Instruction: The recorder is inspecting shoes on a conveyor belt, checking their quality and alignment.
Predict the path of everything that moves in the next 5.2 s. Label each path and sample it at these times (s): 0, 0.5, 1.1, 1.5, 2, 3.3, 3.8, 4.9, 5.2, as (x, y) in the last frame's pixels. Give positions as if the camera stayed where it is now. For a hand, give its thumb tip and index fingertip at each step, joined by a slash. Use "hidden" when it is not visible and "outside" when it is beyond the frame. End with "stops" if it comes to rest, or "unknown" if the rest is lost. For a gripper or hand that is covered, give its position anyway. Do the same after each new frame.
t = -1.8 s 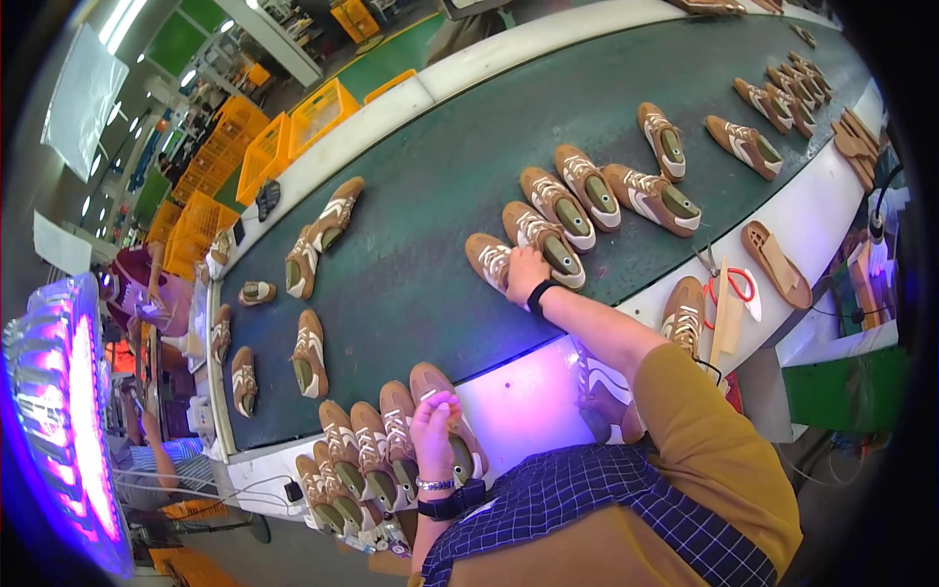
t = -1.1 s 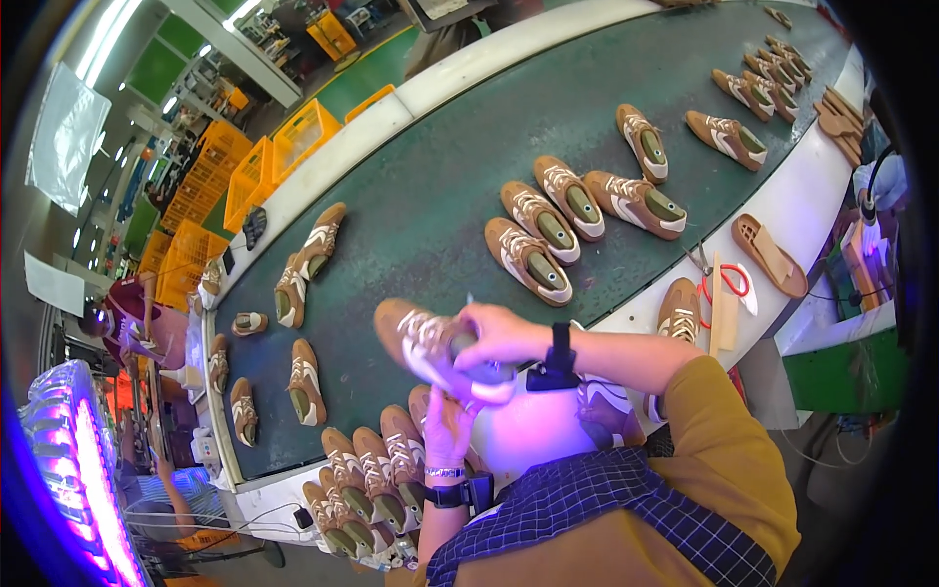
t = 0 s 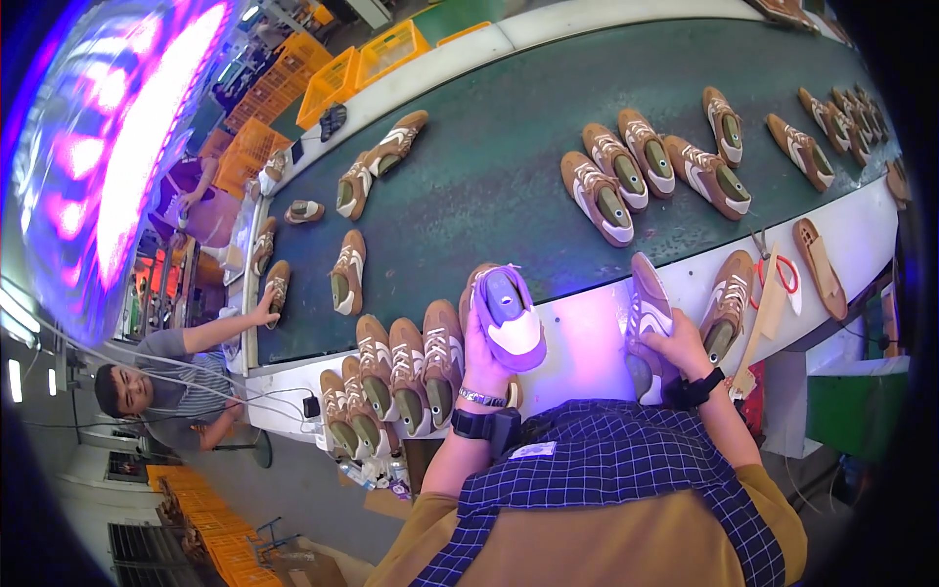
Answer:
brown sneaker with white laces: (505, 316) (481, 320) (455, 316) (464, 311) (470, 312) (473, 310) (470, 313) (474, 312) (455, 315)
brown sneaker with white laces: (647, 326) (630, 317) (565, 300) (570, 297) (574, 296) (580, 290) (583, 291) (584, 287) (585, 281)
left hand: (480, 297)/(508, 281) (439, 318)/(465, 298) (414, 342)/(430, 320) (423, 333)/(439, 316) (427, 333)/(443, 314) (431, 329)/(447, 312) (431, 329)/(447, 313) (431, 329)/(447, 312) (422, 331)/(433, 313)
right hand: (647, 336)/(660, 317) (638, 318)/(629, 299) (597, 288)/(585, 264) (601, 289)/(588, 268) (600, 288)/(590, 269) (601, 285)/(590, 268) (601, 287)/(591, 268) (598, 285)/(587, 268) (595, 284)/(587, 259)

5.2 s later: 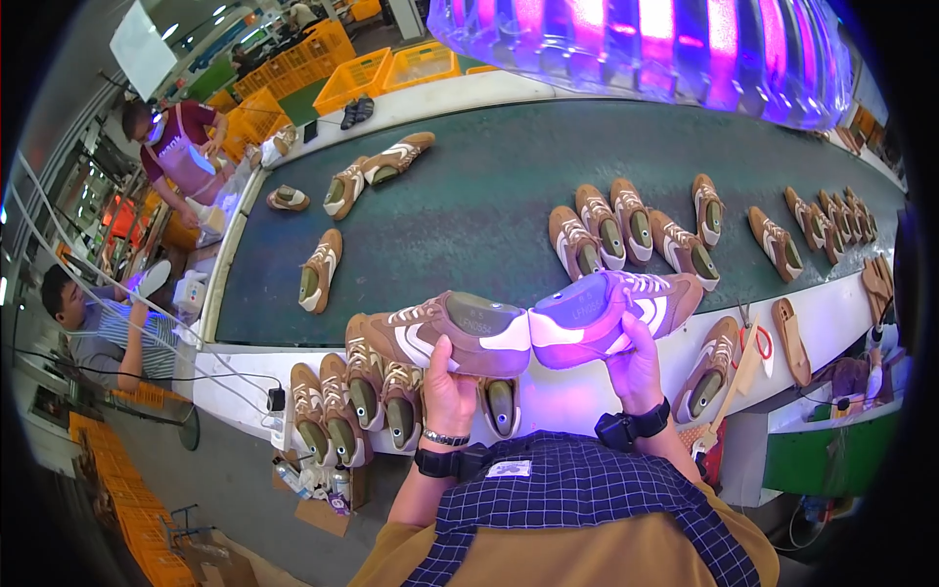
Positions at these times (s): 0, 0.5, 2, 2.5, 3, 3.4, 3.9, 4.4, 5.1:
brown sneaker with white laces: (452, 333) (473, 337) (386, 255) stops
brown sneaker with white laces: (613, 316) (604, 343) (477, 159) stops
brown sneaker with white laces: (575, 245) (575, 245) (567, 245) (540, 305) (481, 332) (493, 323) (480, 335) (478, 350) (495, 347)
brown sneaker with white laces: (602, 225) (602, 225) (602, 225) (602, 225) (607, 197) (610, 244) (653, 304) (582, 348) (602, 342)
left hand: (443, 338)/(452, 323) (444, 325)/(467, 309) (494, 332)/(506, 331) (511, 313)/(524, 306) (455, 345)/(487, 329) (467, 347)/(503, 323) (460, 343)/(492, 314) (462, 386)/(481, 340) (472, 389)/(505, 335)
right hand: (629, 316)/(619, 295) (628, 328)/(605, 314) (567, 291)/(581, 282) (559, 355)/(553, 338) (576, 235)/(590, 221) (574, 283)/(591, 270) (592, 347)/(596, 292) (599, 356)/(588, 299) (615, 351)/(575, 337)

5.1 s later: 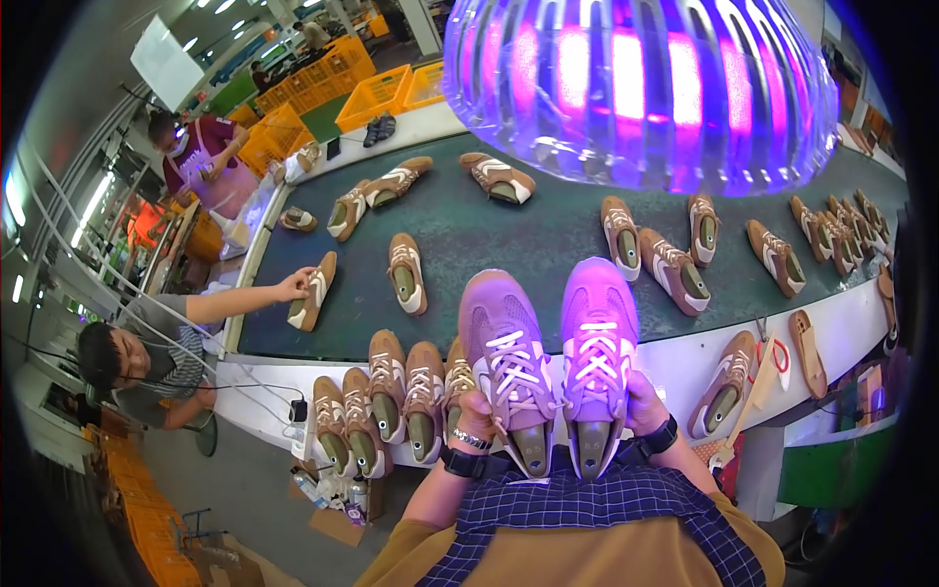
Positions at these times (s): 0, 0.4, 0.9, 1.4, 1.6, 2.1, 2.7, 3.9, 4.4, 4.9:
brown sneaker with white laces: (508, 367) (502, 351) (502, 348) (501, 348) (501, 348) (491, 349) (491, 349) (554, 382) (535, 371) (499, 367)
brown sneaker with white laces: (599, 362) (632, 327) (633, 341) (631, 341) (629, 342) (632, 342) (632, 343) (665, 393) (694, 365) (694, 365)
brown sneaker with white laces: (621, 238) (621, 238) (621, 238) (621, 238) (621, 238) (621, 238) (621, 238) (621, 238) (621, 238) (591, 239)
left hand: (485, 408)/(519, 355) (476, 357)/(499, 333) (475, 350)/(491, 338) (473, 350)/(491, 339) (473, 351)/(491, 338) (473, 352)/(489, 339) (475, 354)/(489, 341) (533, 372)/(553, 367) (513, 371)/(545, 364) (477, 385)/(509, 360)
right hand: (627, 370)/(588, 356) (657, 323)/(636, 303) (649, 339)/(636, 326) (647, 340)/(631, 329) (646, 340)/(630, 329) (646, 342)/(631, 329) (647, 342)/(632, 332) (676, 397)/(673, 389) (621, 269)/(635, 257) (587, 266)/(602, 258)

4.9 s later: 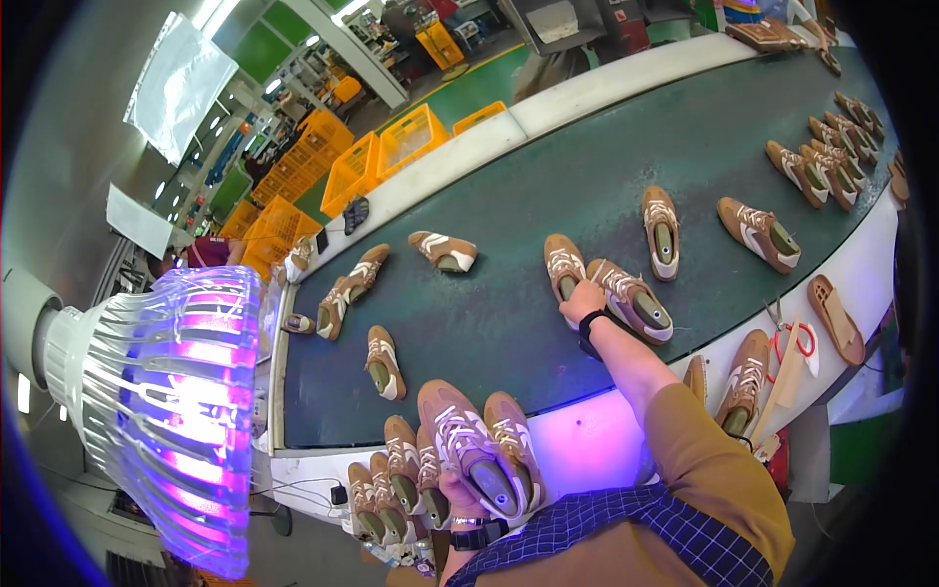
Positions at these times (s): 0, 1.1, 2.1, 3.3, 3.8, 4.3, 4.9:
brown sneaker with white laces: (472, 451) (480, 448) (559, 447) (569, 472) stops
brown sneaker with white laces: (566, 276) (525, 438) (591, 432) (611, 449) (523, 478) (551, 449) (566, 430)
brown sneaker with white laces: (514, 445) (514, 445) (514, 445) (518, 444) (480, 448) (499, 432) (486, 421)
left hand: (452, 471)/(486, 438) (467, 465)/(499, 426) (549, 456)/(568, 428) (514, 469)/(512, 439) (462, 510)/(464, 437) (473, 452)/(489, 422) (463, 434)/(471, 413)
right hand: (569, 305)/(584, 290) (596, 407)/(562, 402) (645, 436)/(629, 400) (667, 448)/(648, 412) (595, 478)/(559, 428) (615, 414)/(592, 391) (616, 397)/(608, 376)

